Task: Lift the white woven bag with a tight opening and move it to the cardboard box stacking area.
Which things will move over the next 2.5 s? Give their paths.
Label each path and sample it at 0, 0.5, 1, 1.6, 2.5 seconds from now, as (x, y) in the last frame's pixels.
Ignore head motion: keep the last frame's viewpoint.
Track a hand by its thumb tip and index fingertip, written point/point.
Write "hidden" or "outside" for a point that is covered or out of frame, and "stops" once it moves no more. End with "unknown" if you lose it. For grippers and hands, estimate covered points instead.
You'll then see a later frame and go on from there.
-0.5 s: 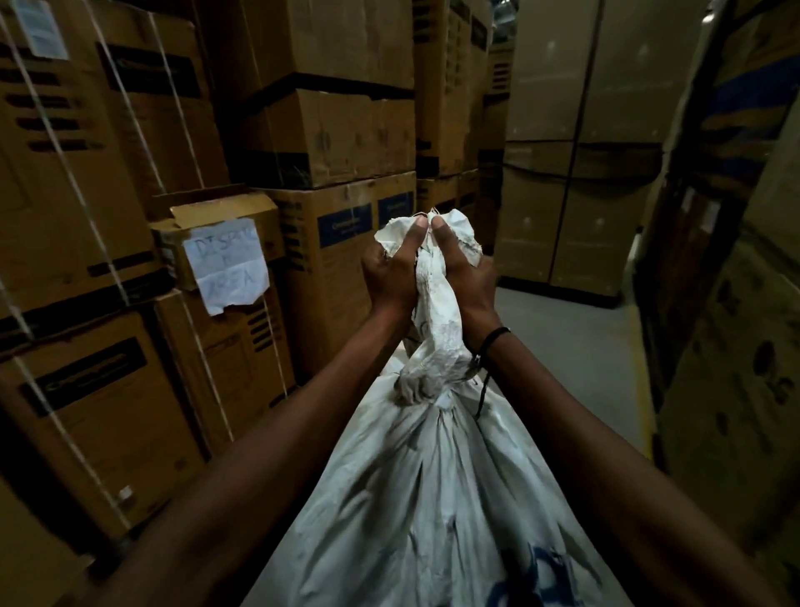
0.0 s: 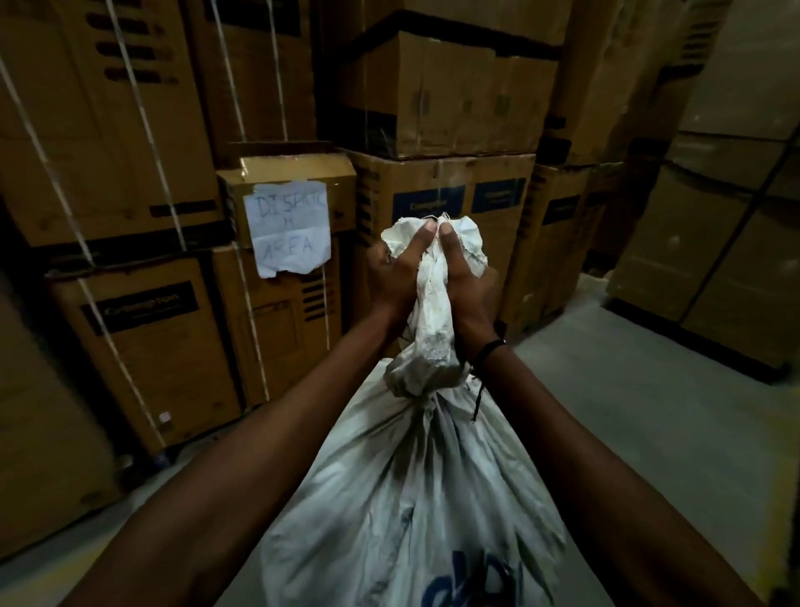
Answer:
white woven bag with tied neck and blue print: (422, 476) (401, 364) (374, 335) (358, 321) (337, 360)
left hand: (430, 228)/(431, 233) (388, 230)/(388, 232) (346, 247)/(345, 251) (318, 273)/(318, 277) (313, 332)/(308, 338)
right hand: (444, 230)/(432, 249) (395, 231)/(393, 237) (351, 244)/(349, 254) (322, 271)/(321, 279) (315, 329)/(317, 340)

